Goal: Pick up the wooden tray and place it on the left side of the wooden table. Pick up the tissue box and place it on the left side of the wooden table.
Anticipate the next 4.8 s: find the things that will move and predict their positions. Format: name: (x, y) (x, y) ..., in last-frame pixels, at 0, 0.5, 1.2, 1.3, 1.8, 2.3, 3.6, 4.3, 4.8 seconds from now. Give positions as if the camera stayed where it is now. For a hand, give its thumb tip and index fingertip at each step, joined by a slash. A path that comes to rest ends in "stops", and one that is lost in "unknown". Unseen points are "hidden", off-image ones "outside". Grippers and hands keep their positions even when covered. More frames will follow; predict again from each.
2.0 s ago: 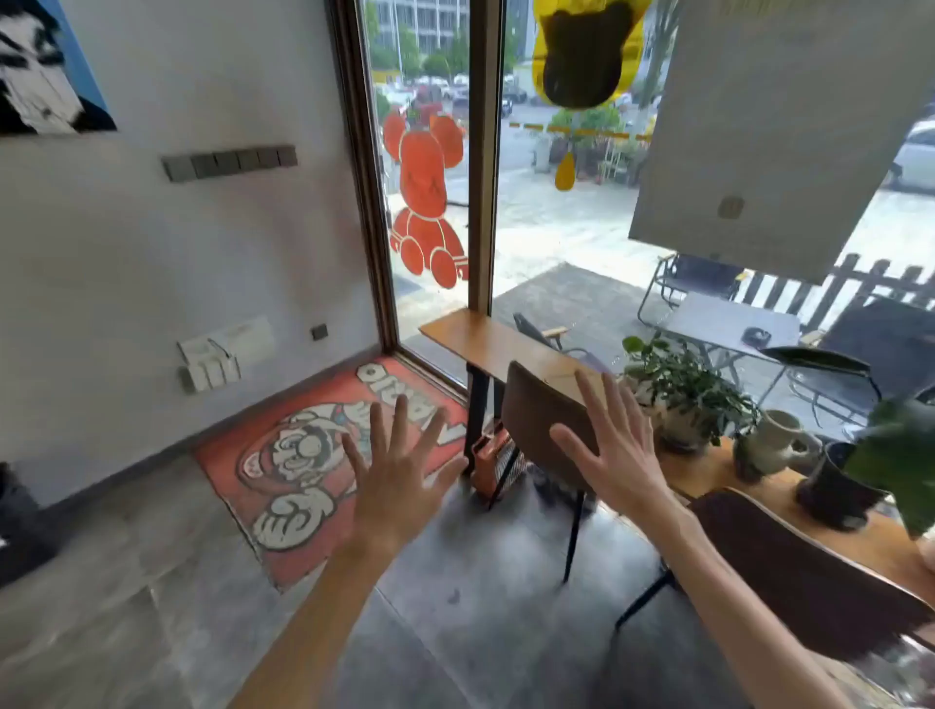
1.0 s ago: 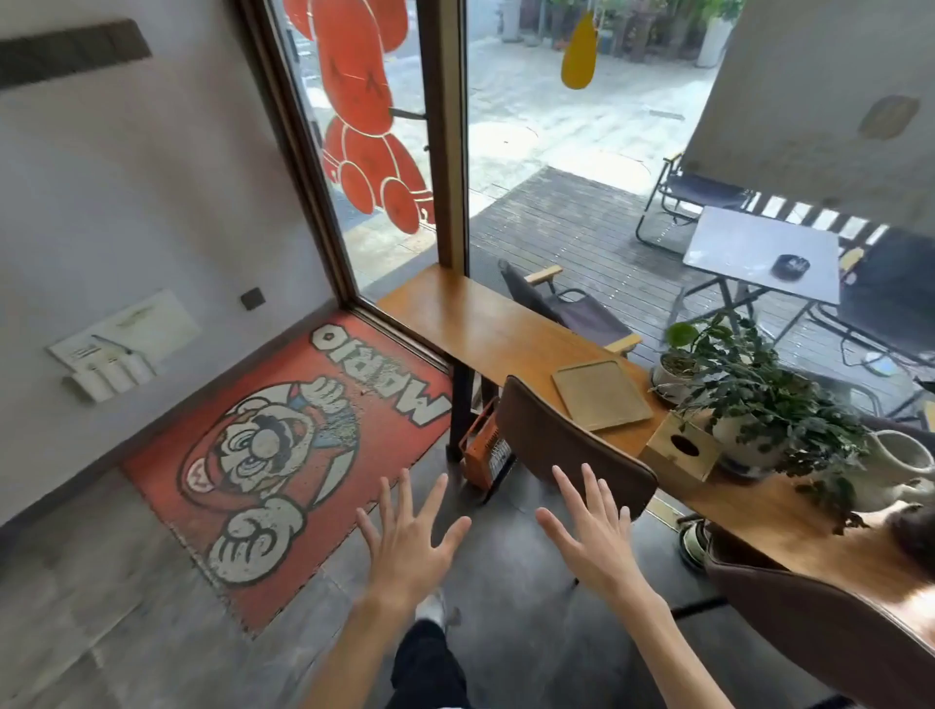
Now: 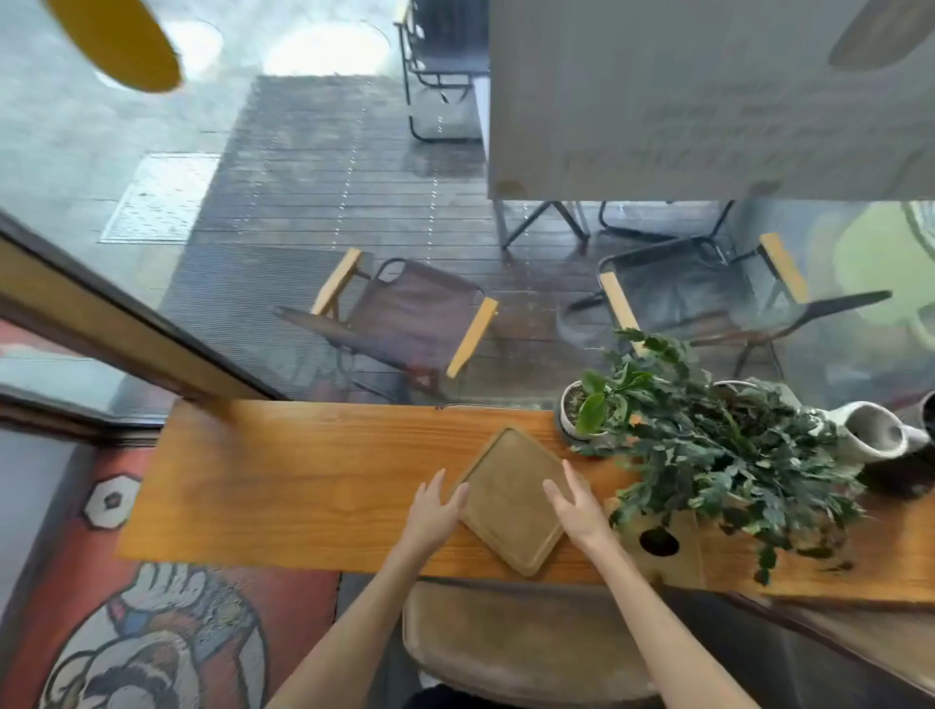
square wooden tray: (516, 498) (516, 499) (238, 501) (175, 507) (112, 615) (190, 523) (263, 462) stops
left hand: (466, 486)/(442, 473) (467, 488)/(452, 488) (151, 481)/(156, 479) (98, 496)/(109, 483) (16, 606)/(42, 575) (121, 519)/(133, 496) (223, 516)/(211, 472) (222, 514)/(221, 473) (218, 511)/(221, 474)
right hand: (544, 479)/(566, 459) (561, 480)/(586, 479) (307, 497)/(337, 503) (249, 515)/(280, 528) (146, 568)/(210, 538) (232, 505)/(270, 483) (265, 512)/(300, 474) (266, 510)/(294, 470) (263, 508)/(290, 468)

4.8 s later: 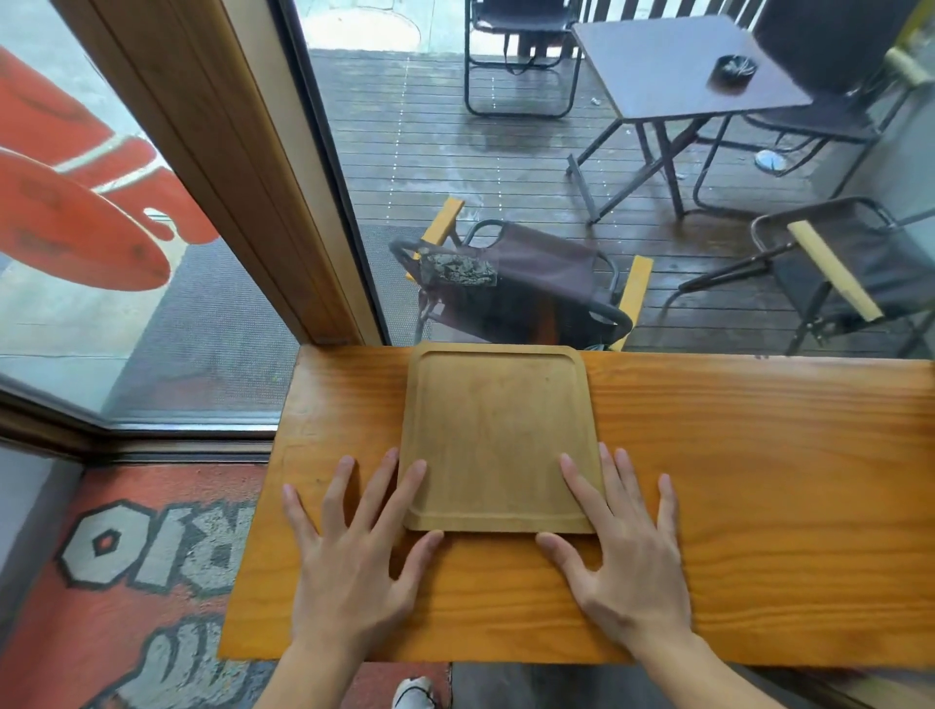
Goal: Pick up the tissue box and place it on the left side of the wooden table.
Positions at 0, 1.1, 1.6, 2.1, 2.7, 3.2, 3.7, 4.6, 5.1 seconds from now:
wooden tissue box with oval hole: outside outside outside outside outside outside outside outside (248, 546)
left hand: (437, 540)/(418, 471) (436, 542)/(418, 469) (435, 543)/(415, 467) (414, 511)/(393, 420) outside outside outside unknown
right hand: (544, 530)/(567, 452) (544, 529)/(568, 452) (545, 533)/(568, 455) (603, 524)/(586, 465) outside outside outside unknown

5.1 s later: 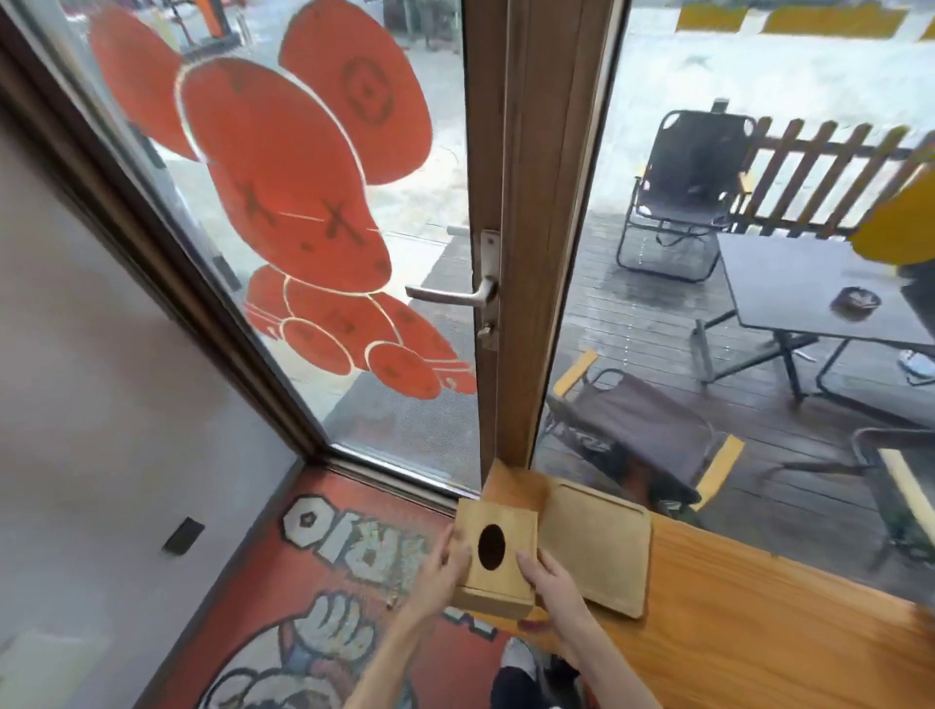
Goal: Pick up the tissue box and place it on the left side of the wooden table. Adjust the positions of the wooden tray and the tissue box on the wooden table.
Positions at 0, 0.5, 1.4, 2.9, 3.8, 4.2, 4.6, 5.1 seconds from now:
wooden tissue box with oval hole: (494, 556) (501, 501) (503, 515) (521, 487) stops
left hand: (476, 536)/(456, 522) (487, 479)/(469, 459) (477, 497)/(479, 479) (494, 469)/(491, 452) (495, 471)/(492, 455) (499, 468)/(496, 453) (503, 464)/(496, 452) (506, 464)/(497, 453)
right hand: (516, 552)/(514, 547) (517, 480)/(524, 481) (508, 506)/(538, 502) (530, 477)/(554, 473) (529, 478)/(551, 473) (529, 477)/(551, 474) (539, 475)/(561, 481) (633, 527)/(667, 533)

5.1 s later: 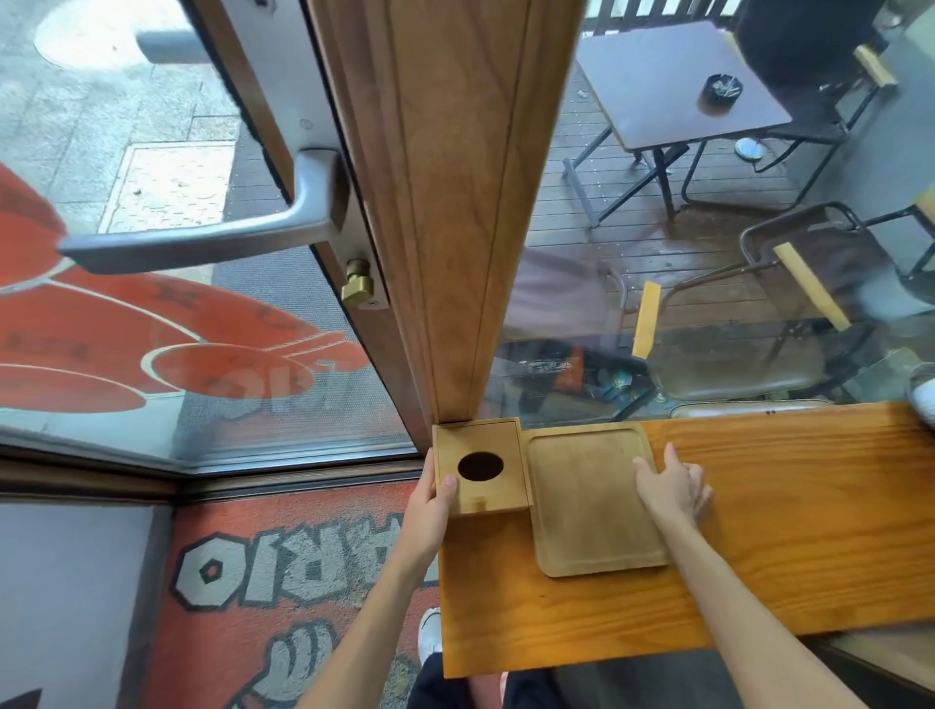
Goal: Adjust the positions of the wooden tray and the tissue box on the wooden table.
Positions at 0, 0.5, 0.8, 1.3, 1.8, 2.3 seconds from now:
left hand: (462, 464)/(437, 441) (458, 473)/(441, 444) (457, 475)/(439, 445) (457, 469)/(434, 441) (473, 509)/(448, 460) (464, 536)/(457, 474)
right hand: (638, 459)/(672, 445) (636, 473)/(652, 450) (632, 472)/(650, 448) (633, 474)/(651, 451) (529, 495)/(539, 445) (498, 527)/(500, 471)

